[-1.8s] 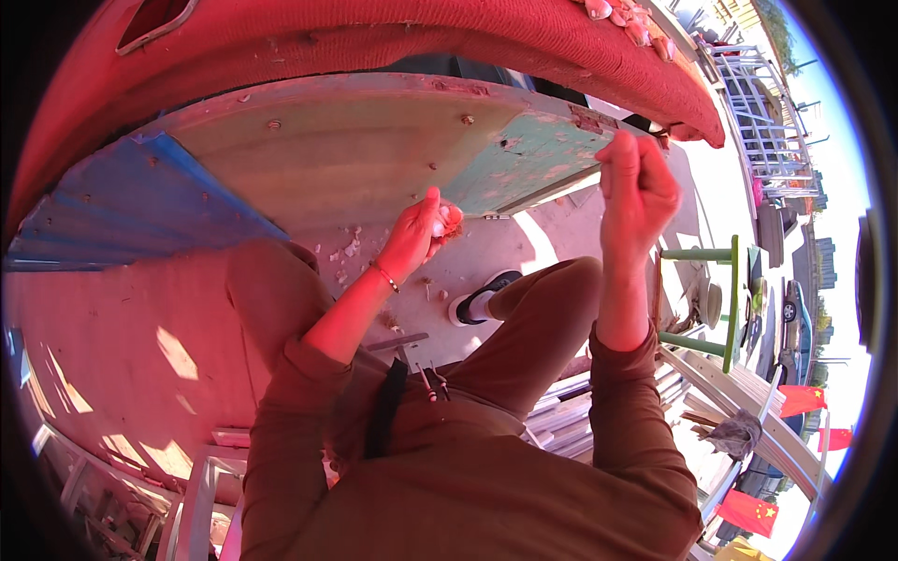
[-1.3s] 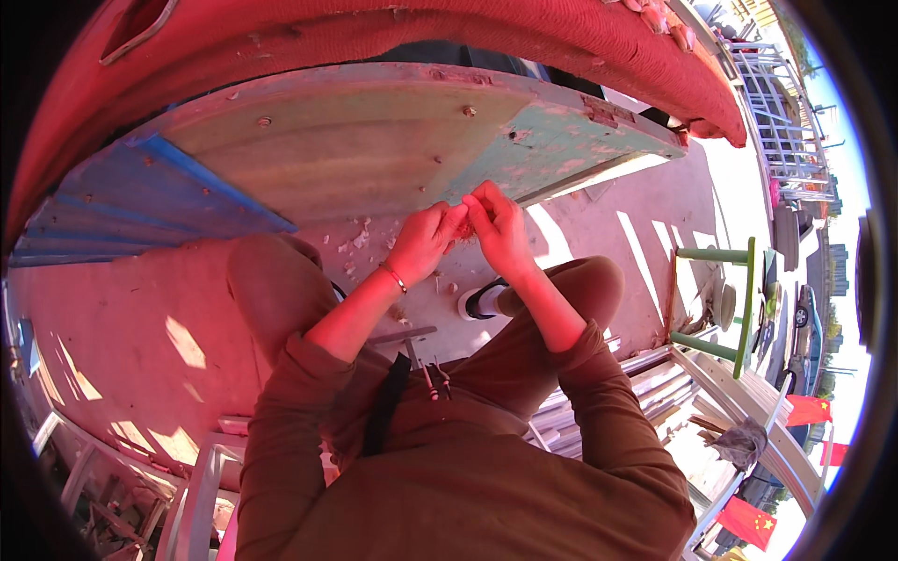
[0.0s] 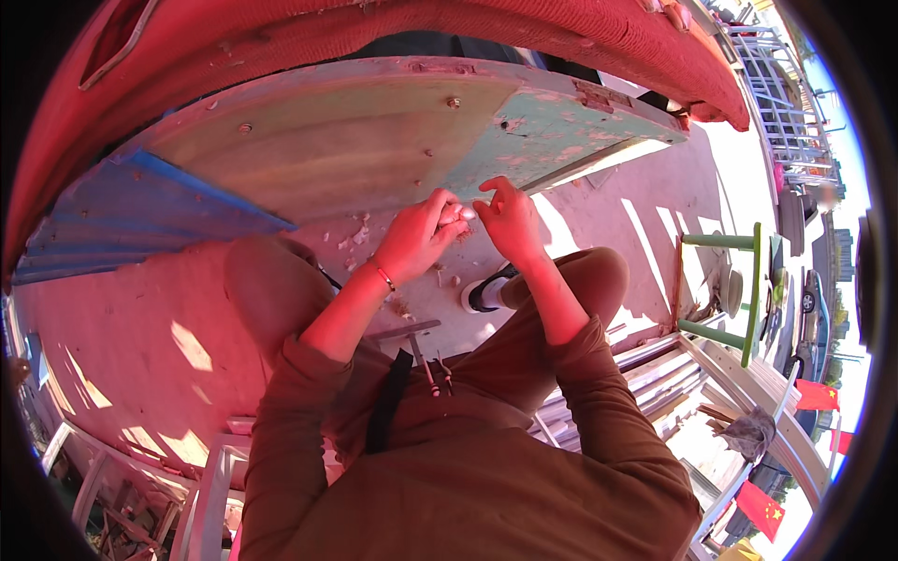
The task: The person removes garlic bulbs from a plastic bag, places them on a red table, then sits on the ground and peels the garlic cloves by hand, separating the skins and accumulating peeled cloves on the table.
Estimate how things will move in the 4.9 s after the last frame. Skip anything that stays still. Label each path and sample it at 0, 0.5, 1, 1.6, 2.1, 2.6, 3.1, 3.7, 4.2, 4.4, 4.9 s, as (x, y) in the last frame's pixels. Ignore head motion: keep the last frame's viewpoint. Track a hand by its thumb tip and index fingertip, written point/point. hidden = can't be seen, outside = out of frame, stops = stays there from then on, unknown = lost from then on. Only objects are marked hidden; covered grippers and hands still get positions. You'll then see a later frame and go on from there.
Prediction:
partly split garlic clove cluster: (456, 216) (455, 215) (446, 209) (443, 213) (460, 223) (446, 211) (452, 212) (463, 216) (463, 218) (475, 217) (505, 211)
left hand: (461, 224)/(454, 209) (459, 221)/(453, 205) (453, 215)/(447, 208) (454, 221)/(445, 218) (466, 230)/(457, 222) (459, 220)/(452, 220) (461, 217)/(448, 228) (468, 224)/(453, 224) (472, 229)/(464, 220) (486, 235)/(471, 228) (472, 245)/(457, 231)
right hand: (479, 198)/(489, 197) (463, 203)/(470, 209) (484, 183)/(478, 203) (461, 202)/(462, 205) (466, 202)/(466, 209) (470, 192)/(462, 202) (459, 204)/(459, 208) (468, 199)/(465, 209) (459, 213)/(470, 208) (480, 199)/(482, 211) (513, 175)/(505, 197)

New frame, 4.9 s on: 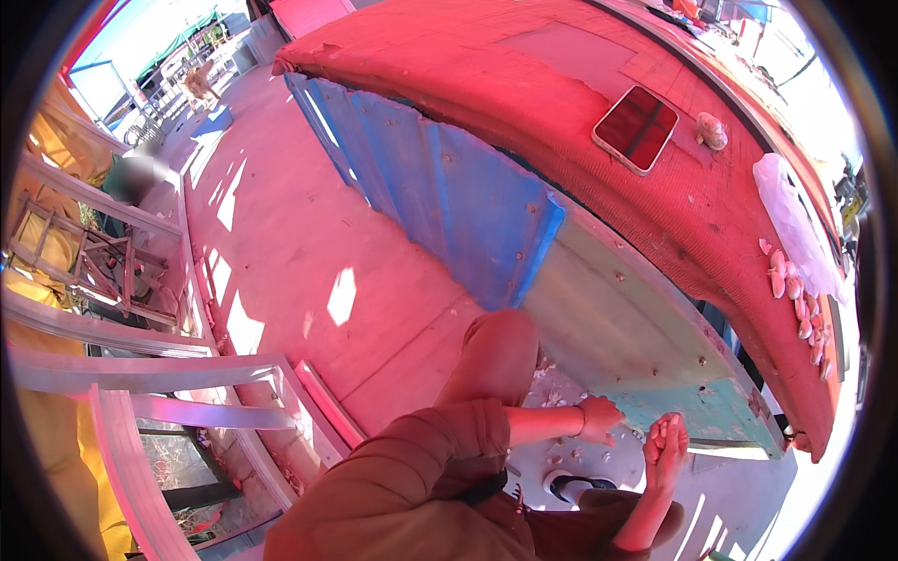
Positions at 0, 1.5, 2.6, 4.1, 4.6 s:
partly split garlic clove cluster: (662, 433) (763, 258) (763, 258) hidden hidden
whole garlic bulb: (710, 132) (710, 132) (747, 306) (609, 405) (601, 397)
left hand: (609, 442)/(608, 426) (667, 438)/(667, 471) (772, 296)/(770, 269) (611, 423)/(624, 404) (608, 420)/(616, 395)
right hand: (681, 416)/(666, 425) (635, 451)/(634, 436) (637, 417)/(641, 418) (628, 412)/(629, 416) (629, 410)/(634, 410)

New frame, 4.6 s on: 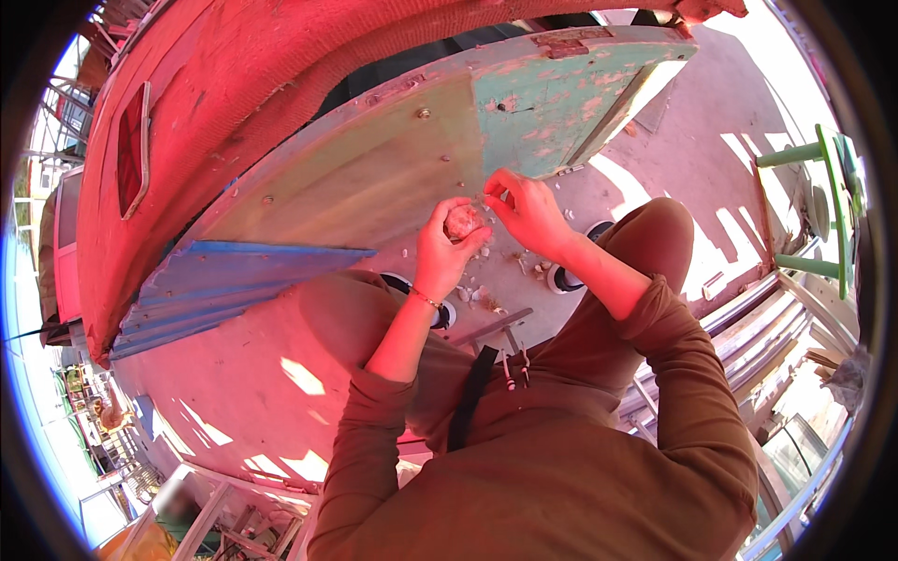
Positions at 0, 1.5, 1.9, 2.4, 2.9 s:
right hand: (493, 202)/(496, 196) (484, 214)/(480, 208) (481, 219)/(479, 215) (482, 215)/(483, 213) (494, 181)/(497, 182)

